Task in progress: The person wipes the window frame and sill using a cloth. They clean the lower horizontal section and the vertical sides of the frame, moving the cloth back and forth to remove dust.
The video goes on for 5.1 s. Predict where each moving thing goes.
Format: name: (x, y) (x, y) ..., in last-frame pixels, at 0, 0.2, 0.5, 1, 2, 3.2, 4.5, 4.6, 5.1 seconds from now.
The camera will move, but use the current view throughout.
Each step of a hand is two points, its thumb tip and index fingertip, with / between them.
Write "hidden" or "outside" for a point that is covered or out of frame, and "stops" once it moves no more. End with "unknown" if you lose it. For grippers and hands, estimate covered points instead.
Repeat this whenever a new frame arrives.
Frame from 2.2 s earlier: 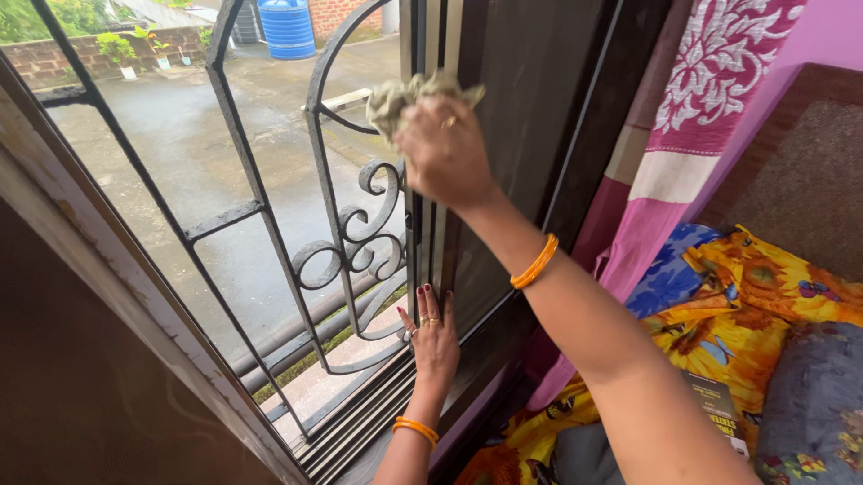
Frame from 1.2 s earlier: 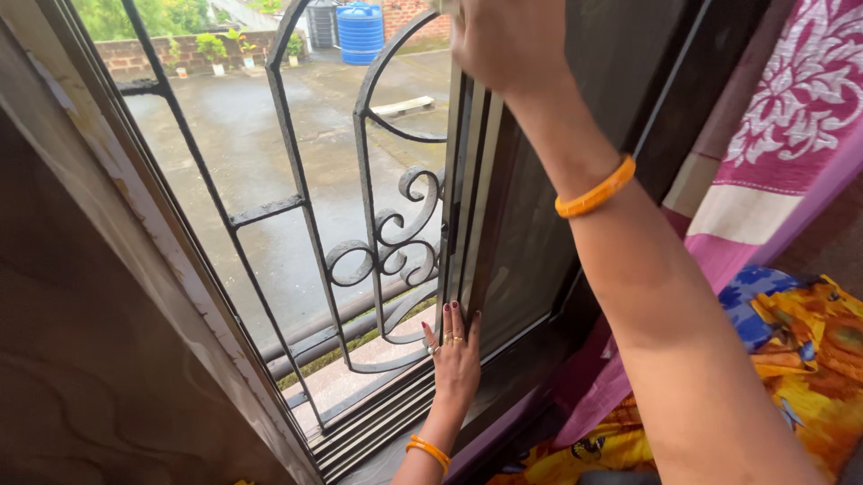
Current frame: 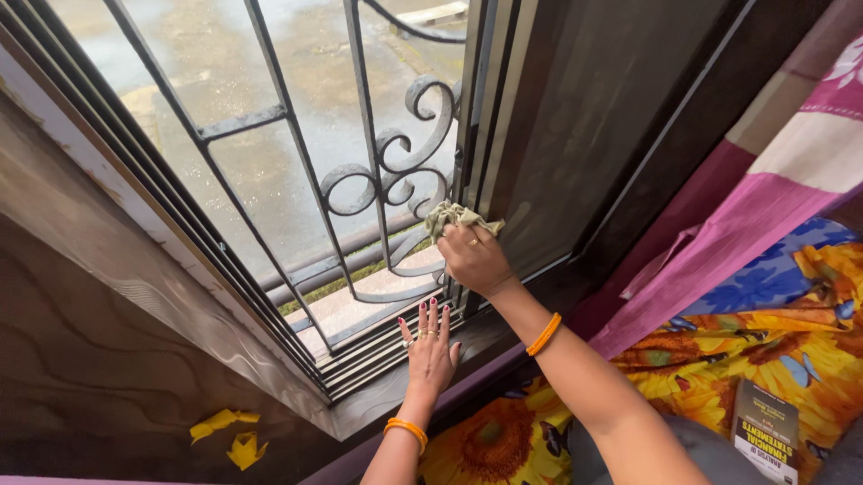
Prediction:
pale green cleaning cloth: (456, 220) (454, 238) (451, 258) (446, 298) (454, 216) (500, 157) (427, 308) (427, 300) (389, 328)
left hand: (459, 344)/(445, 307) (458, 345)/(440, 309) (456, 343)/(433, 312) (444, 349)/(428, 313) (449, 343)/(436, 311) (448, 344)/(434, 311) (415, 371)/(381, 341) (410, 373)/(375, 343) (393, 365)/(368, 340)
right hand: (447, 245)/(447, 243) (447, 261)/(447, 260) (443, 280)/(445, 278) (438, 319)/(438, 314) (462, 248)/(442, 238) (507, 203)/(501, 175) (427, 326)/(428, 302) (421, 326)/(428, 303) (404, 342)/(390, 329)

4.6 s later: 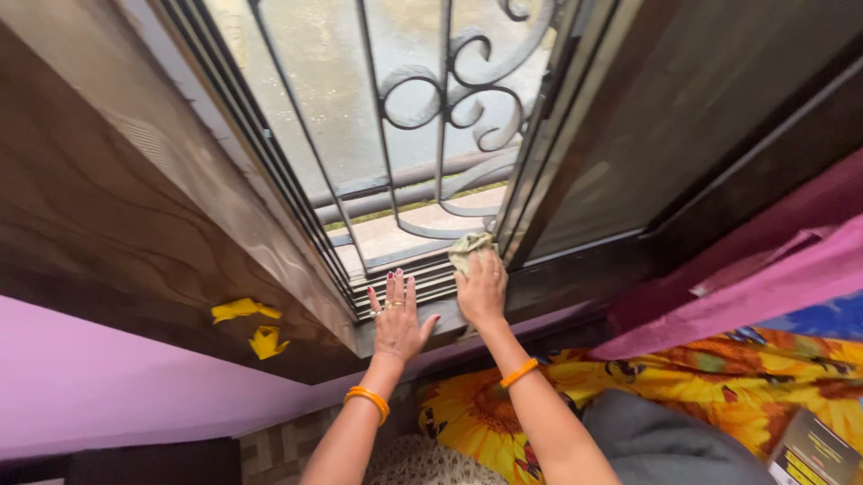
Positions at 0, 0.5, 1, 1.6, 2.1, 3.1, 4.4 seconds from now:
pale green cleaning cloth: (471, 248) (426, 267) (431, 263) (462, 258) (451, 259) (461, 260) (441, 267)
left hand: (438, 315)/(409, 278) (423, 303)/(403, 273) (415, 306)/(401, 272) (412, 305)/(399, 271) (409, 305)/(397, 271) (408, 306)/(399, 273) (404, 310)/(395, 274)
right hand: (459, 272)/(472, 251) (438, 284)/(427, 267) (420, 286)/(417, 271) (442, 274)/(447, 255) (451, 276)/(445, 262) (442, 278)/(444, 257) (451, 289)/(436, 276)

